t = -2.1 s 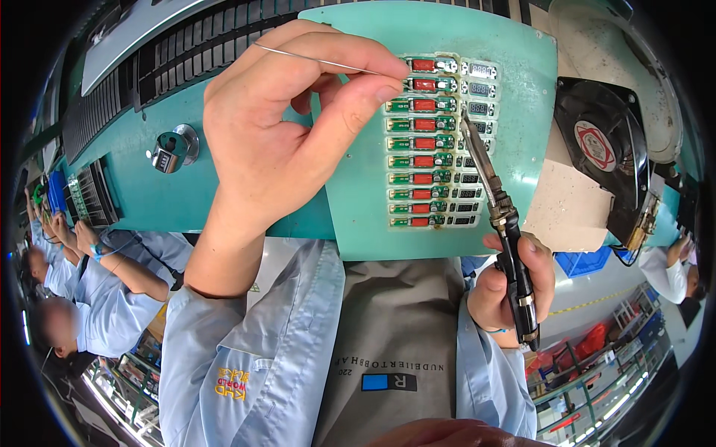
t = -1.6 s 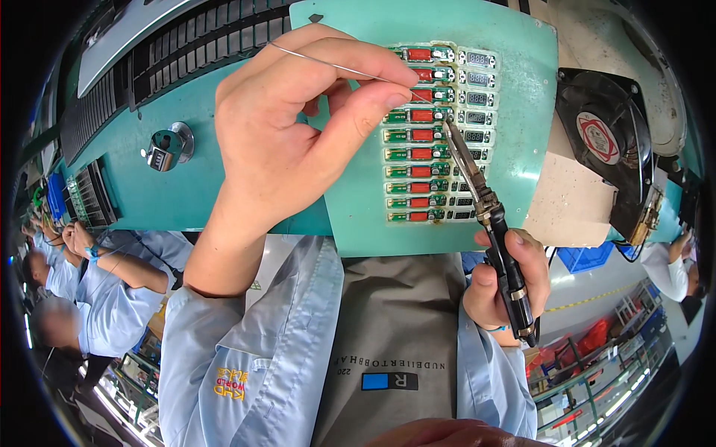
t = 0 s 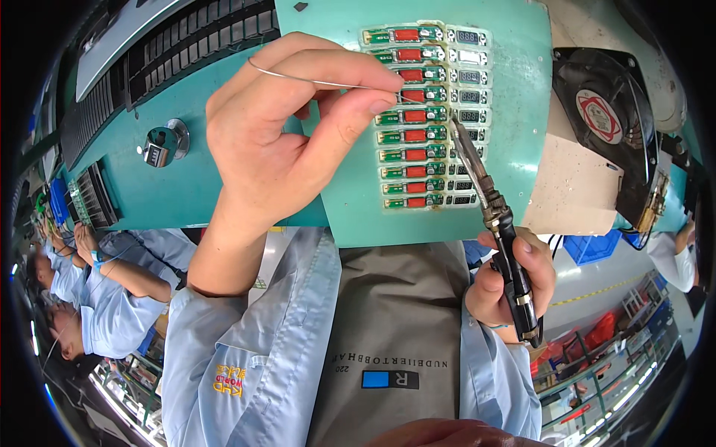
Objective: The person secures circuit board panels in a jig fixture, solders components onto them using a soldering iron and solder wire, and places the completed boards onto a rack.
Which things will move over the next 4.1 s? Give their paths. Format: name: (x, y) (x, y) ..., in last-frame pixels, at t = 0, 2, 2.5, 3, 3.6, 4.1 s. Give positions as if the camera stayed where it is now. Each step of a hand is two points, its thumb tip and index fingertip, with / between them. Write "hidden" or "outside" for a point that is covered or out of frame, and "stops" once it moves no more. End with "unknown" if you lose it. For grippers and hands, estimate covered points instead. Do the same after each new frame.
black-handled soldering iron: (500, 223) (500, 225) (487, 236) (487, 235) (486, 235) (496, 238)
thin silver solder wire: (330, 84) hidden (350, 117) (351, 119) (354, 120) (347, 119)
right hand: (476, 279)/(516, 243) (476, 278)/(508, 240) (460, 277)/(499, 252) (462, 274)/(497, 249) (458, 275)/(493, 250) (472, 290)/(509, 254)

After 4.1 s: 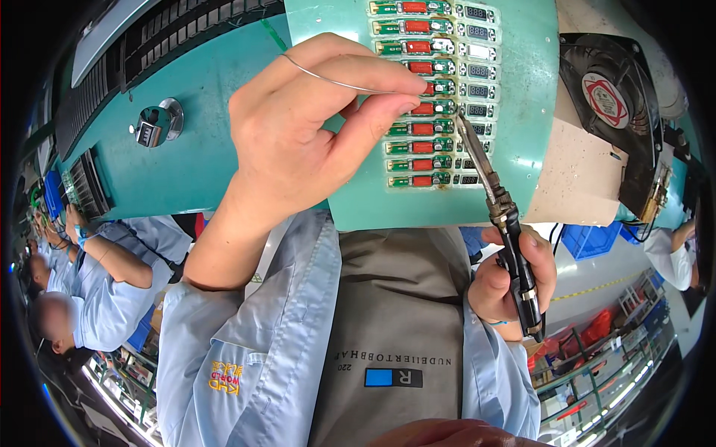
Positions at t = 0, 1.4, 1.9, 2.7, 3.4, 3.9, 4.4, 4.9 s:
black-handled soldering iron: (506, 219) (493, 226) (496, 228) (489, 229) (508, 238) (488, 243) stops
thin silver solder wire: (351, 86) (360, 102) (361, 107) (370, 92) (356, 95) (370, 118) stops
left hand: (397, 103)/(412, 86) (407, 122)/(422, 109) (403, 124)/(421, 110) (409, 116)/(424, 106) (395, 116)/(400, 104) (408, 134)/(418, 126) (411, 136)/(427, 126) (411, 136)/(428, 128)
right hand: (480, 274)/(519, 236) (467, 269)/(503, 240) (470, 272)/(508, 242) (460, 265)/(501, 240) (481, 281)/(520, 257) (460, 278)/(497, 254) stops

